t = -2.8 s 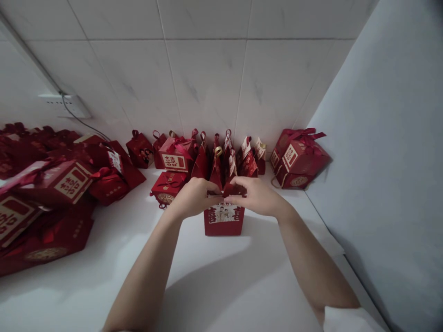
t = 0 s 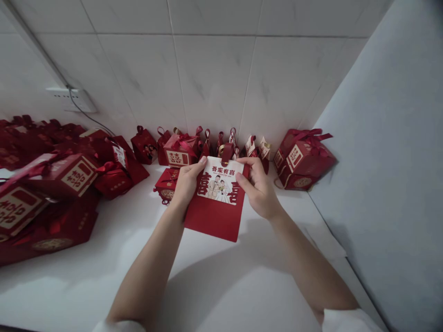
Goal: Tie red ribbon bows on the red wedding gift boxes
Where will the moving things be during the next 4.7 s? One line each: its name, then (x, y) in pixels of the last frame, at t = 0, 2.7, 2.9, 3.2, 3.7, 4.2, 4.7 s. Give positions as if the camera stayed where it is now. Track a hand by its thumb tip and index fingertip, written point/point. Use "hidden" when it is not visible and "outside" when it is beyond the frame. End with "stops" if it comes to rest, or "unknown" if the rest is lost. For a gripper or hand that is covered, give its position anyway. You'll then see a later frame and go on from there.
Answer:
red gift bag with wedding couple picture and window: (217, 199) (227, 194) (223, 191) (216, 187) (219, 184) (220, 188) (209, 173)
left hand: (208, 157)/(213, 170) (220, 172)/(232, 183) (220, 174)/(225, 187) (211, 168)/(215, 158) (209, 166)/(210, 152) (208, 168)/(209, 158) unknown

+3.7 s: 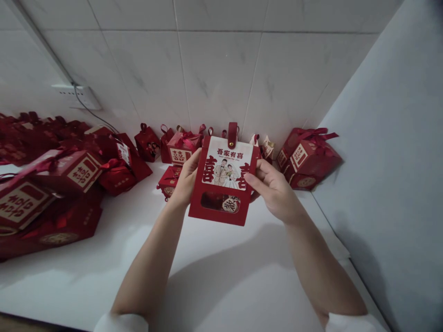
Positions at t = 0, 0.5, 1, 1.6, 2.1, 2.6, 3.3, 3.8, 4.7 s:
red gift bag with wedding couple picture and window: (224, 181) (225, 185) (214, 170) (218, 169) (219, 169) (208, 213) (240, 195) (243, 197) (232, 171)
right hand: (246, 173)/(242, 167) (250, 171)/(243, 168) (250, 190)/(240, 161) (248, 221)/(232, 176) (246, 220)/(230, 181) (252, 195)/(250, 202) (256, 179)/(258, 184) (269, 169)/(273, 179) (260, 172)/(251, 187)

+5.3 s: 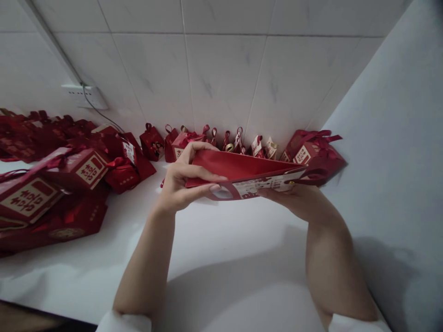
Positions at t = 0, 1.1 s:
red gift bag with wedding couple picture and window: (246, 175) (235, 187)
right hand: (258, 191)/(256, 187) (250, 191)/(237, 190)

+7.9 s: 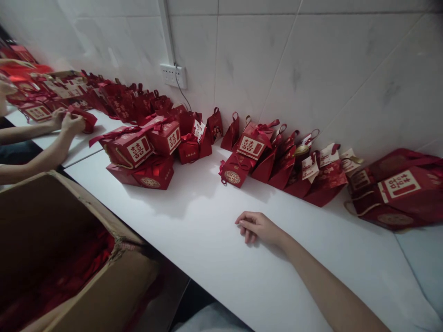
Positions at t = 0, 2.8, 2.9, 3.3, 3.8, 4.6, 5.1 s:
small red gift box with ribbon bow and cord handles: (236, 170) (236, 170) (236, 170) (236, 170) (236, 170) (236, 170) (262, 201)

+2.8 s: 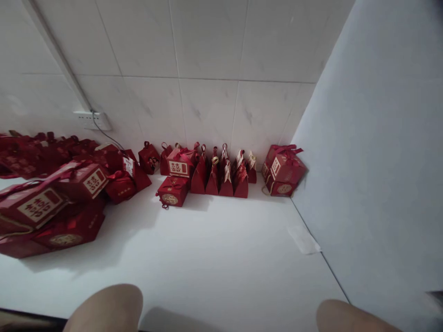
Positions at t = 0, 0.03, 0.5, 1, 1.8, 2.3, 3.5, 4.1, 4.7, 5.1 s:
small red gift box with ribbon bow and cord handles: (173, 191) (173, 191) (173, 191) (173, 191) (173, 191) (202, 217) (238, 219) (213, 224) stops

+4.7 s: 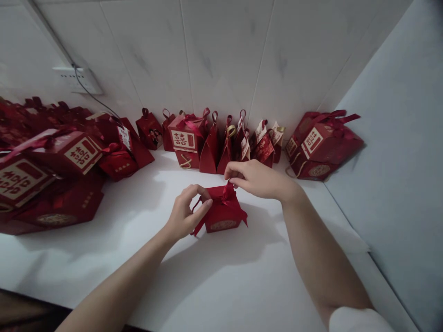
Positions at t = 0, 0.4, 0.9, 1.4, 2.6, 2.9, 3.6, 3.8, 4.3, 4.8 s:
small red gift box with ribbon bow and cord handles: (221, 208) (221, 209) (214, 213) (209, 216) (208, 213) (206, 214) (204, 214) (203, 212) (203, 214) (204, 220)
left hand: (210, 200)/(208, 202) (207, 198)/(202, 202) (200, 191)/(199, 205) (203, 198)/(203, 208) (203, 199)/(195, 213) (201, 195)/(192, 211) (202, 197)/(196, 209) (203, 203)/(193, 208) (205, 206)/(186, 215) (209, 216)/(189, 221)
right hand: (234, 180)/(228, 183) (243, 194)/(233, 196) (217, 200)/(203, 207) (221, 206)/(219, 213) (224, 204)/(219, 196) (224, 206)/(227, 205) (215, 206)/(229, 211) (216, 206)/(228, 210) (218, 207)/(228, 211) (209, 208)/(222, 204)

